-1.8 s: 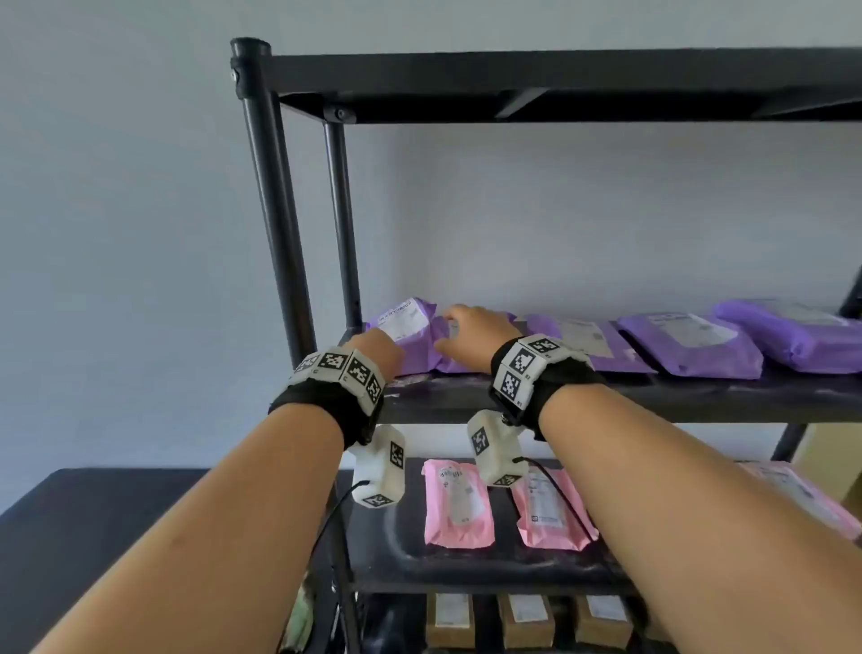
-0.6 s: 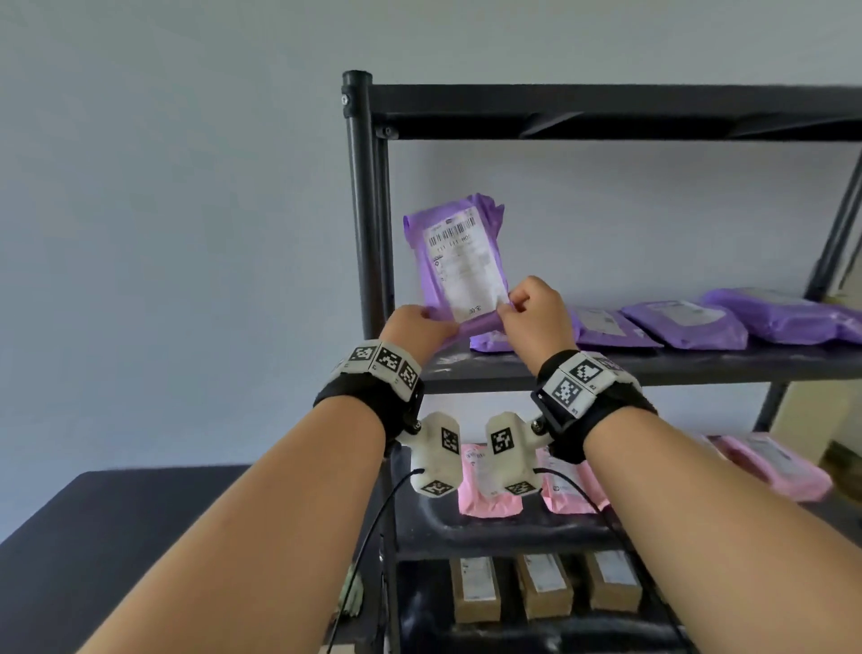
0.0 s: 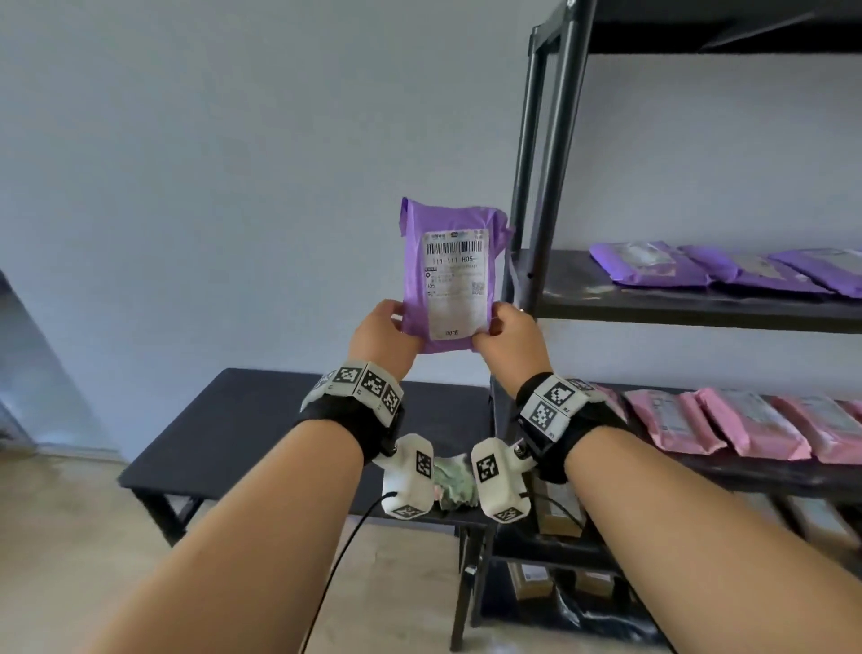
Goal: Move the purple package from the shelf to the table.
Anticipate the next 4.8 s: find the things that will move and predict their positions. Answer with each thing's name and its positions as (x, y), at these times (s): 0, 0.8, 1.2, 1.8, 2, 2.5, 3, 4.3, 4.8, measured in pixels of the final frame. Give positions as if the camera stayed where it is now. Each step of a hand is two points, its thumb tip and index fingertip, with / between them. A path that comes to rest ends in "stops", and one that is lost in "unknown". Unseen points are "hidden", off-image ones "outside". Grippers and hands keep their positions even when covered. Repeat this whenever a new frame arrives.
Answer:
purple package with white label: (453, 275) (273, 364) (256, 385) (244, 392) (239, 383) stops
left hand: (422, 334)/(409, 309) (240, 383)/(243, 383) (219, 390)/(215, 388) (202, 382)/(213, 378) (223, 371)/(233, 364) (323, 387)/(338, 381) (489, 400)/(509, 397) (641, 258)/(630, 260) (636, 260)/(623, 244)
right hand: (475, 335)/(470, 327) (278, 375)/(279, 374) (257, 380)/(253, 380) (244, 378)/(250, 371) (260, 376)/(268, 371) (354, 405)/(363, 396) (540, 442)/(547, 432) (694, 261)/(702, 270) (690, 262)/(695, 272)

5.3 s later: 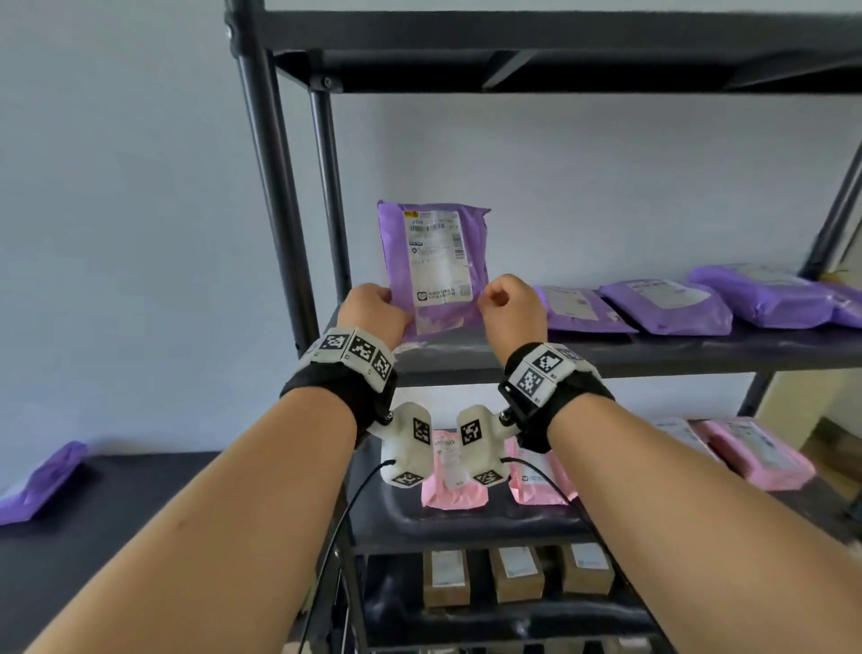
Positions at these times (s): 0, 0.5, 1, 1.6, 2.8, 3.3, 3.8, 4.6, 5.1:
purple package with yellow-marked label: (435, 267) (265, 329) (98, 457) (69, 498) (109, 478) stops
left hand: (398, 320)/(405, 319) (171, 420)/(178, 405) outside/(17, 507) outside/(21, 528) (84, 488)/(110, 481) (194, 551)/(217, 550) (437, 529)/(454, 530) (546, 298)/(550, 291) (559, 306)/(539, 308)
right hand: (484, 298)/(480, 303) (288, 392)/(296, 387) (106, 486)/(111, 495) (86, 500)/(94, 507) (128, 493)/(141, 496) (229, 582)/(245, 580) (496, 606)/(509, 598) (619, 313)/(627, 306) (606, 311)/(614, 312)

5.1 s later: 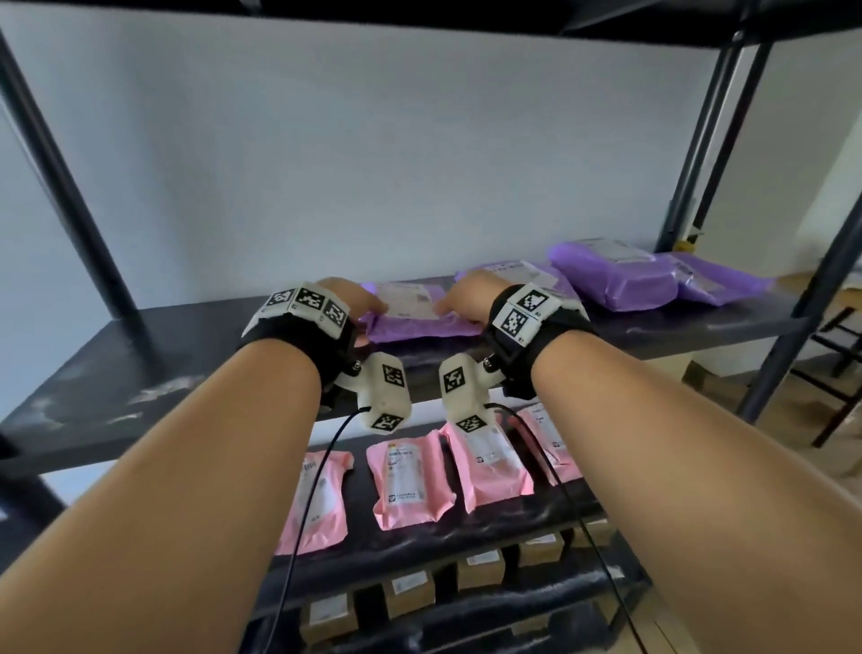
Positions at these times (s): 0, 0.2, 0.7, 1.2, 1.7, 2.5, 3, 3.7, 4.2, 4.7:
flat purple package with white label: (415, 309) (403, 305) (261, 297) outside outside outside outside outside stops
left hand: (386, 308)/(370, 309) (384, 320)/(367, 320) (208, 381)/(211, 363) outside outside outside outside outside outside (505, 430)/(523, 417)
right hand: (442, 310)/(455, 309) (438, 312)/(447, 310) (323, 330)/(315, 327) outside outside outside outside outside outside (601, 506)/(610, 489)

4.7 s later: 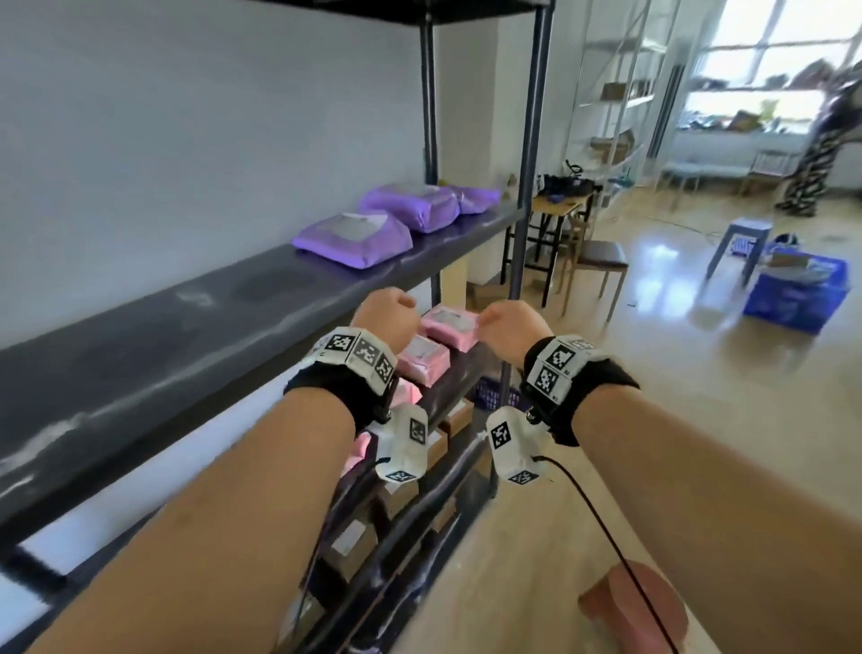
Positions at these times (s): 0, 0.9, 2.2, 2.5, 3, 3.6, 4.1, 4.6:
wide purple package with white label: (353, 237) (368, 235) outside outside outside outside outside outside
left hand: (411, 323)/(416, 312) (359, 230)/(341, 237) unknown
right hand: (484, 341)/(482, 334) (391, 229)/(386, 230) outside outside outside outside outside outside

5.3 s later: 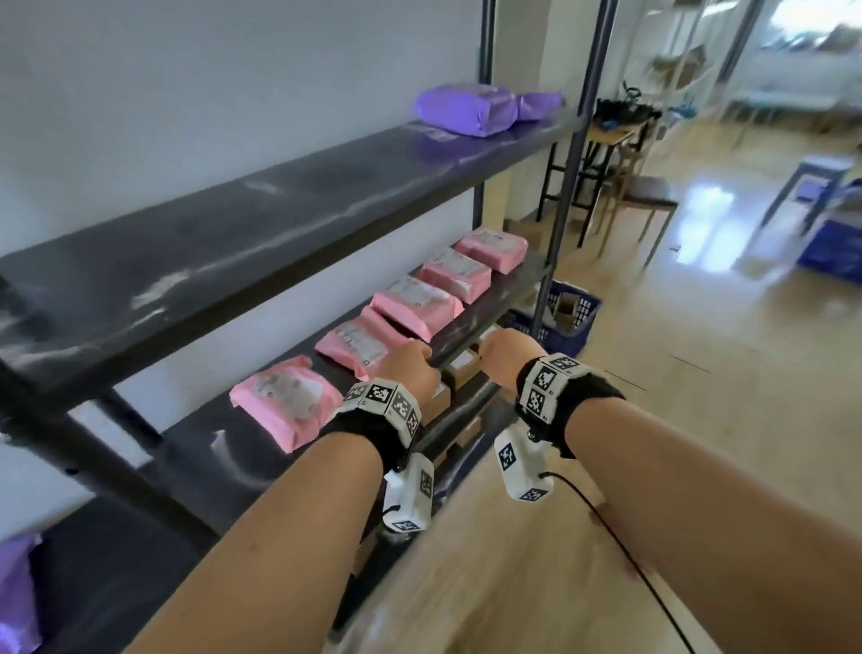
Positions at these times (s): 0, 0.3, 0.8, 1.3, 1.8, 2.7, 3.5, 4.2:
thick purple package with white label: (466, 108) (466, 108) (466, 108) (473, 107) (467, 61) outside outside outside
left hand: (427, 371)/(431, 367) (495, 246)/(493, 240) (493, 115)/(491, 121) (476, 106)/(463, 113) (475, 101)/(471, 100) outside/(61, 616) outside outside/(15, 578)
right hand: (486, 366)/(487, 365) (553, 245)/(550, 247) (552, 103)/(544, 105) (507, 94)/(500, 100) (501, 72)/(511, 78) (162, 470)/(167, 413) outside/(23, 642) (72, 550)/(77, 546)

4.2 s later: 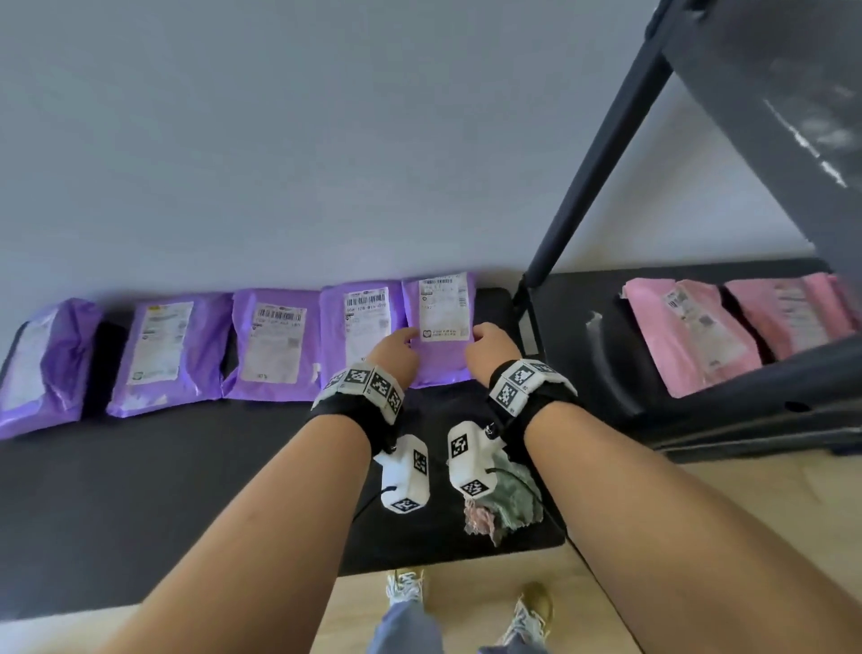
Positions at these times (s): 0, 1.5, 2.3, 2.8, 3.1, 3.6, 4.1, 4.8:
left hand: (403, 355)/(417, 329) (834, 594)/(813, 541) outside outside outside outside outside outside
right hand: (473, 346)/(467, 339) outside outside outside outside outside outside outside

